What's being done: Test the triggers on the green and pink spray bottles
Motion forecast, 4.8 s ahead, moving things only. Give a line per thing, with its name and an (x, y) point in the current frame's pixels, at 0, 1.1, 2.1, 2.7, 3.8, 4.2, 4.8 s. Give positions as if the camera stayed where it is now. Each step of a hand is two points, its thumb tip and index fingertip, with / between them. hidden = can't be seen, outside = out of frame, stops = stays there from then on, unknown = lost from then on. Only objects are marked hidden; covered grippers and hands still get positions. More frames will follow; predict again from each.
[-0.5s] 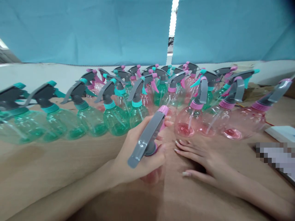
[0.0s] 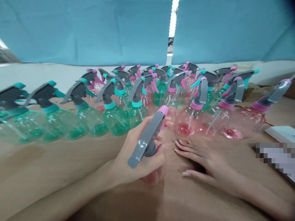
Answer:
pink spray bottle with gray head: (152, 149) (151, 150) (151, 150) (151, 150) (151, 150) (149, 154) (157, 158)
left hand: (159, 149)/(169, 126) (157, 149)/(167, 126) (160, 148)/(169, 122) (160, 147)/(167, 121) (160, 148)/(166, 123) (156, 155)/(169, 138) (169, 150)/(176, 125)

